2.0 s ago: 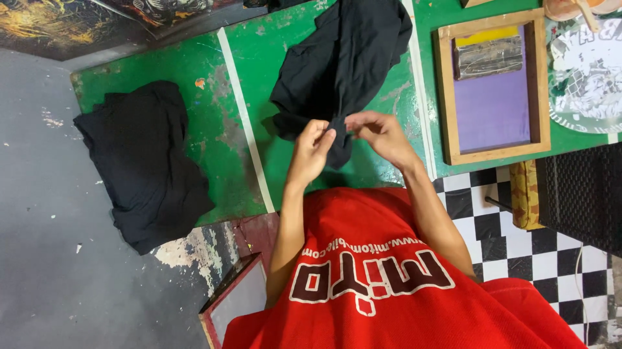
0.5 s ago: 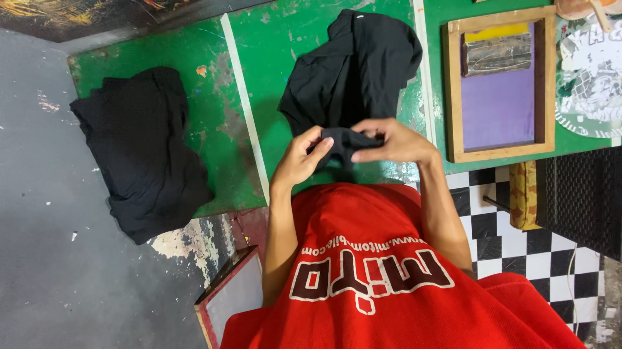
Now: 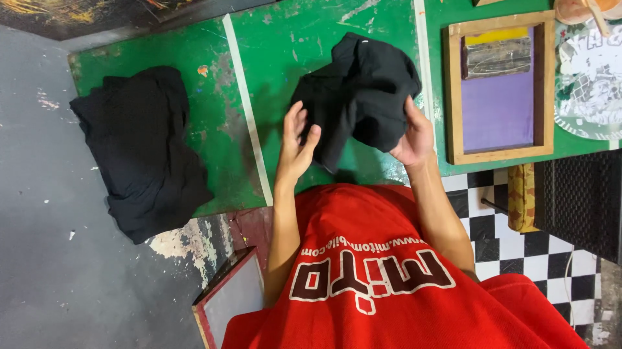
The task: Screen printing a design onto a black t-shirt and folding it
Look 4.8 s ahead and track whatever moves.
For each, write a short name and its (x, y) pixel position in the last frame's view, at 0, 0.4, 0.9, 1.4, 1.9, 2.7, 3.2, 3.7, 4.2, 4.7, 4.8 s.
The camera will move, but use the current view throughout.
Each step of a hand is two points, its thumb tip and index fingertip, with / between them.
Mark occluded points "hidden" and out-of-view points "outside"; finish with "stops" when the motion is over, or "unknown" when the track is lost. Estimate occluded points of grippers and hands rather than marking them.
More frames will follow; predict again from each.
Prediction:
left hand: (318, 127)/(300, 104) (312, 129)/(307, 122) (322, 134)/(311, 122) (311, 135)/(308, 108) (339, 146)/(338, 137) (316, 134)/(315, 118) (294, 132)/(300, 131) (338, 139)/(342, 135) (316, 135)/(288, 108) (324, 137)/(330, 124) (321, 136)/(327, 124)
right hand: (408, 99)/(384, 96) (354, 126)/(356, 121) (340, 122)/(355, 100) (407, 124)/(382, 107) (351, 160)/(344, 138) (353, 137)/(350, 131) (387, 100)/(380, 96) (342, 125)/(375, 85) (365, 114)/(354, 109) (346, 146)/(340, 138) (344, 149)/(340, 140)

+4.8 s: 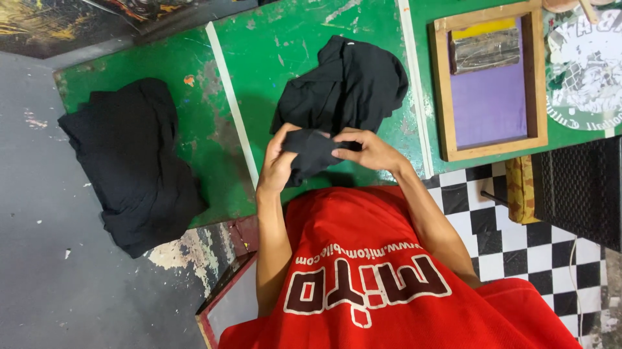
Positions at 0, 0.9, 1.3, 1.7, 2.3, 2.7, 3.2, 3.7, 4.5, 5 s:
black t-shirt: (340, 99) (344, 106) (342, 125) (298, 129) (310, 118) (306, 113) stops
left hand: (307, 145)/(313, 132) (311, 137)/(303, 98) (319, 172)/(317, 149) (256, 127)/(283, 115) (247, 122)/(282, 105) (288, 136)/(289, 112) (314, 141)/(291, 112) (313, 136)/(287, 107) (279, 130)/(259, 128) (308, 147)/(308, 139)
right hand: (334, 155)/(328, 146) (318, 173)/(306, 165) (403, 89)/(364, 81) (325, 170)/(341, 146) (352, 105)/(368, 74) (336, 139)/(332, 127) (328, 142)/(326, 143) (330, 138)/(336, 147) (342, 141)/(338, 133) (351, 154)/(344, 131)

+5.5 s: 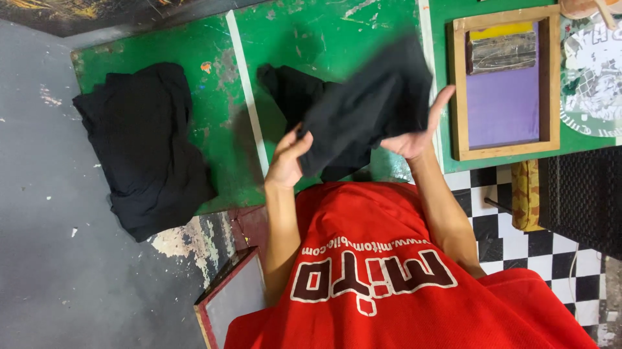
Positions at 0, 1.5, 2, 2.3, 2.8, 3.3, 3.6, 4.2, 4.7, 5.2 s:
black t-shirt: (358, 111) (334, 112) (331, 118) (330, 123) (341, 133) (337, 117) (332, 107) (335, 117) (344, 108) (337, 110)
left hand: (316, 137)/(320, 124) (330, 139)/(317, 128) (310, 143)/(299, 125) (300, 147)/(293, 118) (282, 126)/(291, 129) (305, 130)/(319, 118) (322, 135)/(329, 124) (334, 143)/(332, 111) (314, 143)/(302, 103) (319, 146)/(316, 114)
right hand: (449, 92)/(390, 94) (346, 136)/(355, 109) (365, 127)/(364, 106) (381, 125)/(371, 113) (402, 107)/(405, 126) (384, 118)/(385, 98) (338, 129)/(338, 116) (362, 130)/(378, 146) (411, 87)/(387, 87) (355, 133)/(355, 117)

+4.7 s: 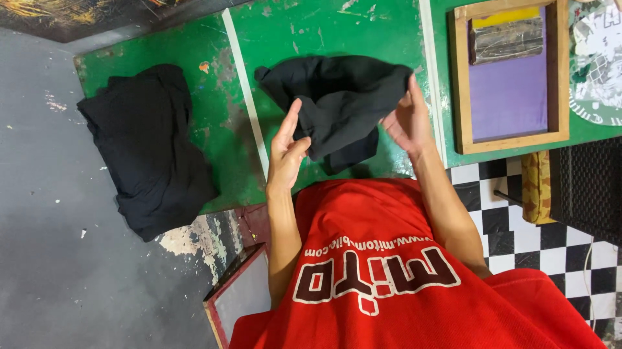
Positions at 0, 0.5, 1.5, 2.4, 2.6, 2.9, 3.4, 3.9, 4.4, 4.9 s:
black t-shirt: (338, 105) (333, 105) (332, 107) (331, 107) (330, 106) (332, 107) (323, 101) stops
left hand: (308, 140)/(294, 101) (315, 143)/(311, 111) (308, 130)/(284, 102) (311, 132)/(282, 109) (308, 132)/(275, 110) (304, 133)/(275, 110) (353, 118)/(344, 120) (336, 123)/(333, 126) (337, 129)/(343, 120) (328, 127)/(331, 128)
right hand: (406, 80)/(382, 81) (352, 129)/(352, 112) (340, 131)/(359, 109) (342, 141)/(355, 112) (350, 130)/(356, 108) (363, 116)/(376, 92) (345, 138)/(345, 104) (349, 131)/(351, 125) (343, 137)/(342, 135) (336, 153)/(333, 147)

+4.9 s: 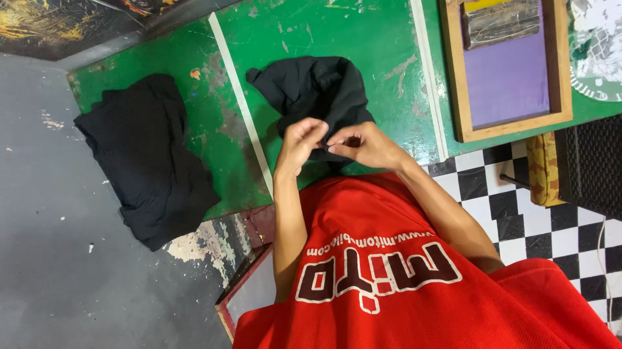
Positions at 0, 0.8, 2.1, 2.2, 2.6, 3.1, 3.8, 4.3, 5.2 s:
black t-shirt: (317, 101) (308, 97) (318, 114) (334, 119) (346, 136) (329, 127) (325, 137) stops
left hand: (323, 125)/(325, 125) (327, 140)/(321, 115) (286, 135)/(266, 105) (320, 140)/(288, 98) (339, 139)/(335, 136) (339, 147)/(335, 143) (327, 136)/(309, 107) (295, 123)/(283, 97) (331, 139)/(331, 112)
right hand: (332, 152)/(327, 146) (321, 137)/(314, 130) (370, 99)/(372, 103) (354, 100)/(360, 112) (393, 72)/(346, 111) (349, 99)/(349, 92) (330, 133)/(320, 109) (332, 125)/(328, 118) (334, 131)/(331, 129)

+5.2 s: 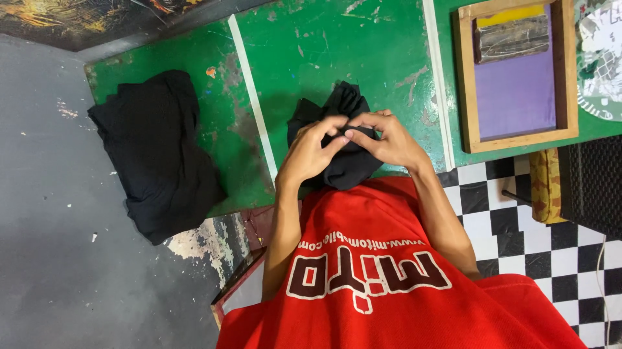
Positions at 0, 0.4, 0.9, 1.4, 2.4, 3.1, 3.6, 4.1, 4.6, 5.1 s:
black t-shirt: (340, 141) (341, 143) (345, 139) (348, 139) (343, 132) (337, 128) (336, 137) (337, 136) (343, 136) (346, 137)
left hand: (346, 142)/(347, 116) (330, 133)/(331, 111) (329, 128)/(329, 109) (342, 138)/(343, 124) (335, 132)/(344, 129) (340, 150)/(347, 136) (326, 143)/(327, 143) (336, 145)/(339, 138) (329, 159)/(312, 167) (314, 158)/(313, 164)
right hand: (349, 135)/(346, 132) (351, 134)/(347, 132) (356, 129)/(353, 129) (360, 134)/(357, 133) (358, 135)/(362, 116) (347, 147)/(348, 140) (357, 143)/(354, 140) (361, 145)/(358, 142) (400, 99)/(408, 75) (392, 98)/(392, 88)

